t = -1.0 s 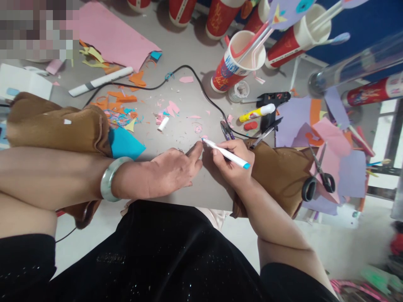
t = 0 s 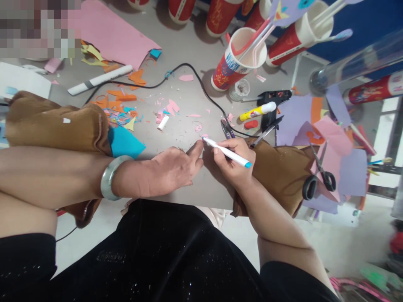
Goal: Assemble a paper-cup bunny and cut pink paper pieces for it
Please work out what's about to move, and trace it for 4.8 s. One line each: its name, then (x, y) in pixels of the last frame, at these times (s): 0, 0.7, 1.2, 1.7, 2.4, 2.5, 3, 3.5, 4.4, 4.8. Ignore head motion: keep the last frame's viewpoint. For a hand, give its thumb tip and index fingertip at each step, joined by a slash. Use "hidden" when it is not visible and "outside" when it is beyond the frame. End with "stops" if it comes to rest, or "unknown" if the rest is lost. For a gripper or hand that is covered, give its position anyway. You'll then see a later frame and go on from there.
white marker with teal end: (228, 153) (227, 153) (229, 153) (228, 153) (230, 155) (231, 155) (235, 155) (234, 152) (233, 155) (239, 154)
right hand: (215, 149)/(217, 147) (214, 149)/(218, 148) (215, 149)/(219, 148) (215, 149)/(216, 148) (215, 150)/(219, 150) (216, 151)/(220, 151) (220, 149)/(223, 150) (220, 146)/(223, 148) (218, 149)/(222, 151) (223, 148)/(227, 145)

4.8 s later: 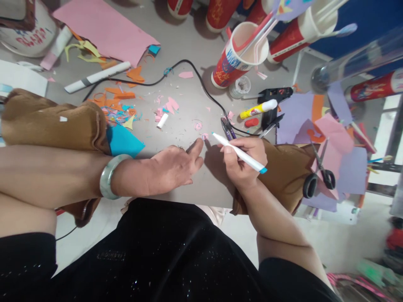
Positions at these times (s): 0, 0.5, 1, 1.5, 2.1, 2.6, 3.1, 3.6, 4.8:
white marker with teal end: (239, 153) (221, 143) (223, 144) (222, 135) (172, 112) (185, 97) (263, 137) (256, 153) (254, 166)
white marker cap: (162, 121) (162, 121) (162, 121) (162, 121) (162, 120) (175, 116) (234, 160) (218, 150) (220, 158)
left hand: (191, 175)/(198, 156) (191, 179)/(199, 156) (192, 177)/(198, 154) (193, 177)/(197, 156) (200, 185)/(195, 186) (206, 193)/(197, 186) (227, 168)/(223, 160) (215, 156)/(210, 156) (218, 162)/(216, 157)
right hand: (223, 147)/(227, 144) (220, 141)/(212, 133) (228, 146)/(218, 138) (219, 150)/(213, 142) (174, 128)/(167, 119) (174, 118)/(176, 114) (240, 161)/(239, 154) (250, 164)/(251, 136) (247, 170)/(239, 162)

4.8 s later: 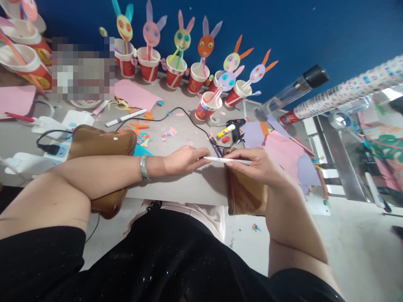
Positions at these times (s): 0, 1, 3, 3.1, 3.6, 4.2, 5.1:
white marker with teal end: (230, 160) (217, 167) (214, 163) (213, 162) (223, 155) (211, 144) (208, 147)
white marker cap: (210, 159) (200, 162) (202, 162) (201, 161) (210, 151) (197, 137) (198, 143)
left hand: (209, 161)/(207, 161) (209, 147)/(203, 161) (205, 148)/(202, 160) (205, 145)/(202, 159) (212, 139)/(205, 145) (198, 118)/(197, 136) (199, 128)/(205, 133)
right hand: (227, 163)/(222, 160) (214, 167)/(211, 166) (208, 163)/(210, 167) (208, 163)/(209, 167) (213, 155)/(216, 157) (208, 146)/(210, 146) (203, 146)/(205, 152)

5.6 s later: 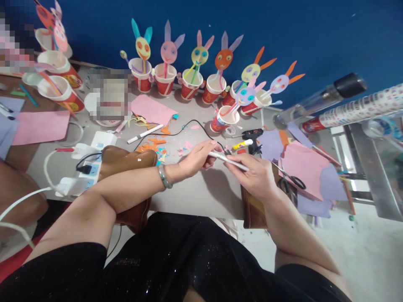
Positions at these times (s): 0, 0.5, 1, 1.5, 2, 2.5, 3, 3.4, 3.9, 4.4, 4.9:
white marker with teal end: (229, 161) (232, 161) (233, 162) (218, 150) (187, 153) hidden hidden hidden hidden hidden hidden
white marker cap: (215, 154) (220, 154) (221, 156) (208, 142) (180, 146) hidden hidden hidden hidden hidden hidden
left hand: (216, 140)/(219, 151) (220, 143)/(210, 156) (223, 140)/(213, 160) (228, 174)/(217, 180) (220, 222)/(215, 206) (219, 223)/(217, 207) (218, 221)/(218, 207) (221, 224)/(217, 210) (221, 222)/(217, 209) (219, 220)/(217, 208) (219, 219)/(218, 204)
right hand: (226, 162)/(223, 160) (229, 161)/(226, 159) (229, 166)/(228, 162) (218, 157)/(216, 148) (191, 156)/(188, 153) (124, 115)/(125, 121) (125, 122)/(123, 119) (125, 123)/(125, 121) (125, 123)/(124, 121) (124, 124)/(121, 121) (123, 120)/(119, 120)

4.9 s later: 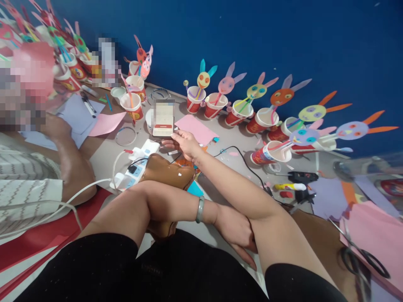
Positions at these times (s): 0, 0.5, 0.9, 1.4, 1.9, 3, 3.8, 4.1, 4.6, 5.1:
yellow glue stick: (290, 186) (290, 186) (290, 186) (290, 186) (292, 187) (288, 200) (267, 191) (267, 191) (266, 191) (276, 192)
left hand: (250, 270)/(248, 248) (246, 256)/(242, 237) (252, 234)/(241, 224) (242, 208)/(240, 208) (245, 208)/(242, 205) (246, 211)/(240, 206) (240, 187)/(239, 186) (241, 188)/(241, 185) (242, 189)/(241, 188) (240, 195)/(240, 190)
right hand: (170, 134)/(169, 134) (208, 158)/(208, 155) (319, 226)/(313, 220) (301, 226)/(303, 215) (285, 187)/(291, 188) (279, 197)/(278, 195) (249, 197)/(254, 186) (250, 197)/(255, 185) (251, 198)/(254, 186) (256, 195)/(264, 186)

